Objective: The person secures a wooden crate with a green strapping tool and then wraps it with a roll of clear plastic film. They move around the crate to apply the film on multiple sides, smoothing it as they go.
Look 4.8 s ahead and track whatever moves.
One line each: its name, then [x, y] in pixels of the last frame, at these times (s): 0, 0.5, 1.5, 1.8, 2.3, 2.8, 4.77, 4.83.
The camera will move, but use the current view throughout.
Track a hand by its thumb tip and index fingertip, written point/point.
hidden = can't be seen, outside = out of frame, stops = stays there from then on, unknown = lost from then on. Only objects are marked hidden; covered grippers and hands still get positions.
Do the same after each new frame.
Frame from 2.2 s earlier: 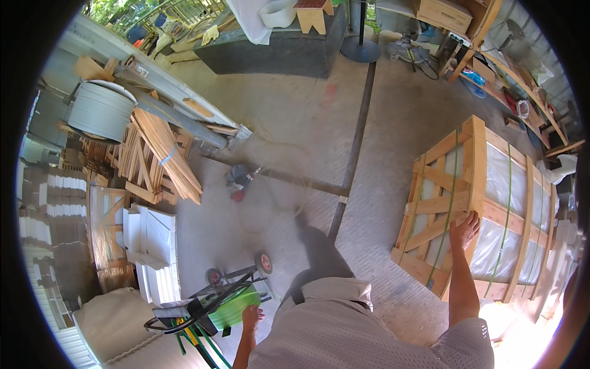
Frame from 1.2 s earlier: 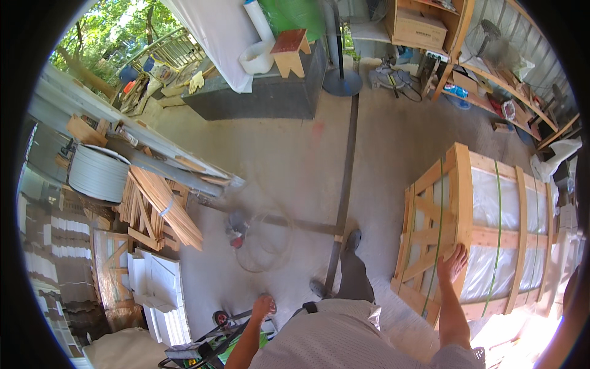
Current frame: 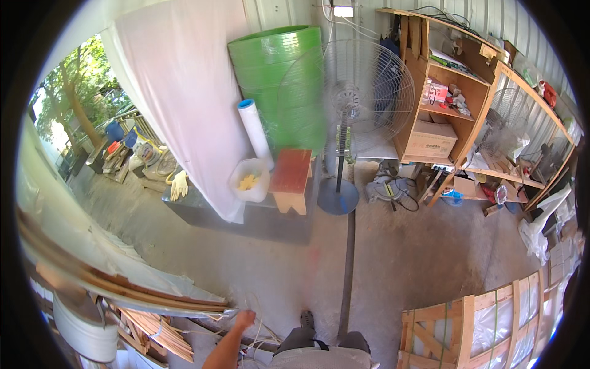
roll of clear stretch film with blue ends: [255, 132] [255, 132] [256, 137] [249, 135] [235, 108] [295, 134] [467, 327] [465, 326]
left hand: [254, 315]/[254, 317] [246, 220]/[245, 222] [255, 120]/[246, 119] [241, 115]/[233, 118] [220, 86]/[211, 90] [253, 77]/[254, 72] [496, 273]/[493, 277] [494, 275]/[491, 279]
right hand: [398, 348]/[403, 344] [373, 327]/[368, 330] [343, 322]/[340, 324] [344, 309]/[342, 311] [342, 305]/[342, 306] [352, 278]/[349, 280] outside outside

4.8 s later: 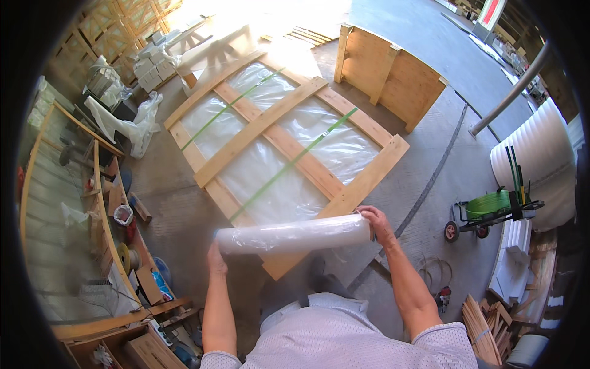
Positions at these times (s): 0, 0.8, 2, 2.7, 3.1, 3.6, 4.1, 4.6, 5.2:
roll of clear stretch film with blue ends: [294, 235] [290, 248] [288, 231] [285, 235] [271, 227] [272, 223] [280, 226] [274, 224] [265, 241]
left hand: [215, 239]/[220, 235] [216, 236]/[224, 235] [234, 218]/[231, 216] [242, 221]/[244, 222] [243, 218]/[247, 220] [278, 234]/[280, 227] [285, 263]/[289, 258] [276, 264]/[279, 262] [279, 277]/[282, 272]
right hand: [368, 211]/[360, 211] [358, 232]/[360, 237] [312, 237]/[312, 234] [307, 245]/[308, 244] [293, 213]/[293, 211] [287, 216]/[288, 208] [332, 225]/[337, 226] [312, 194]/[303, 201] [321, 185]/[315, 191]

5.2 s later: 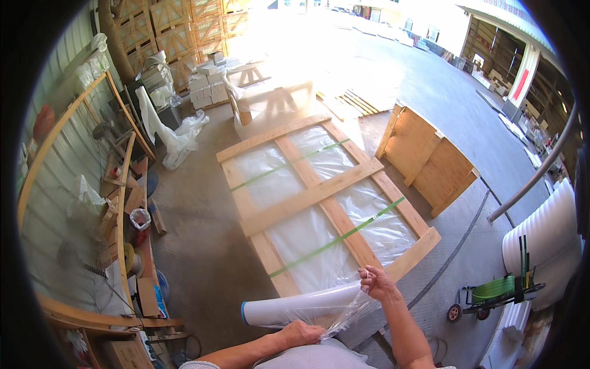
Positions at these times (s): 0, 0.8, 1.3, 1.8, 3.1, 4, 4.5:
roll of clear stretch film with blue ends: [309, 305] [331, 304] [333, 290] [339, 290] [323, 289] [312, 288] [289, 281]
left hand: [316, 338]/[321, 335] [321, 337]/[323, 334] [316, 295]/[317, 293] [314, 308]/[318, 306] [315, 276]/[320, 282] [292, 280]/[291, 281] [301, 261]/[314, 274]
right hand: [368, 265]/[362, 269] [401, 244]/[389, 250] [325, 317]/[326, 315] [282, 302]/[282, 296] [327, 294]/[325, 271] [346, 250]/[340, 272] [355, 271]/[338, 321]

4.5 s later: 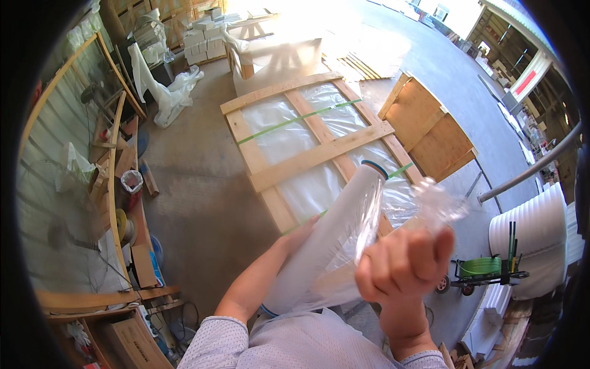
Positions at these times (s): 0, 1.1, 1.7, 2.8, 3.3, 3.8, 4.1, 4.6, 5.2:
roll of clear stretch film with blue ends: [323, 240] [296, 304] [330, 367] [316, 313] [310, 308] stops
left hand: [318, 219]/[330, 232] [305, 295]/[316, 309] [293, 311]/[306, 330] [287, 315]/[289, 309] [285, 313]/[291, 307] [288, 311]/[294, 303] stops
right hand: [452, 221]/[428, 273] [506, 367]/outside unknown

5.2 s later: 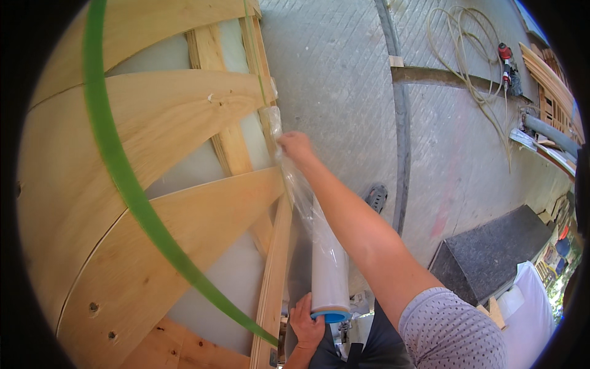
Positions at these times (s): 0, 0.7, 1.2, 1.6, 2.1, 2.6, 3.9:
roll of clear stretch film with blue ends: [329, 266] [330, 267] [329, 267] [328, 264] [327, 262] [316, 267] [212, 270]
left hand: [317, 313]/[312, 294] [318, 314]/[312, 294] [318, 310]/[311, 293] [315, 306]/[304, 291] [335, 316]/[325, 304] [320, 299]/[306, 299] [210, 281]/[198, 274]
right hand: [280, 139]/[280, 143] [260, 130]/[262, 138] [282, 168]/[288, 170] [344, 247]/[349, 246] [339, 281]/[327, 285] [336, 333]/[336, 330] [225, 336]/[226, 334]

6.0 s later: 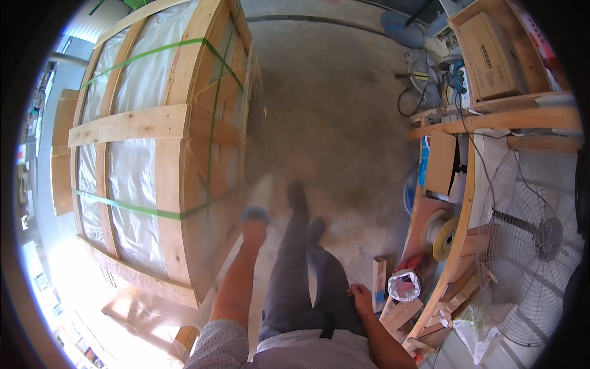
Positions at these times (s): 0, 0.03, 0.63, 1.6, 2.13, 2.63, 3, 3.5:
roll of clear stretch film with blue ends: [259, 200] [259, 201] [261, 223] [244, 257] [231, 257] [203, 257] [200, 256] [181, 251]
left hand: [265, 221]/[258, 221] [265, 224]/[257, 223] [266, 245]/[256, 248] [239, 276]/[230, 275] [226, 271]/[217, 264] [191, 273]/[187, 261] [193, 263]/[186, 257] [168, 262]/[164, 254]
right hand: [352, 287]/[350, 285] [352, 289]/[350, 287] [335, 310]/[333, 309] [271, 334]/[270, 332] [248, 340]/[248, 338] [207, 327]/[208, 325] [180, 319]/[181, 317] [160, 313]/[162, 310]

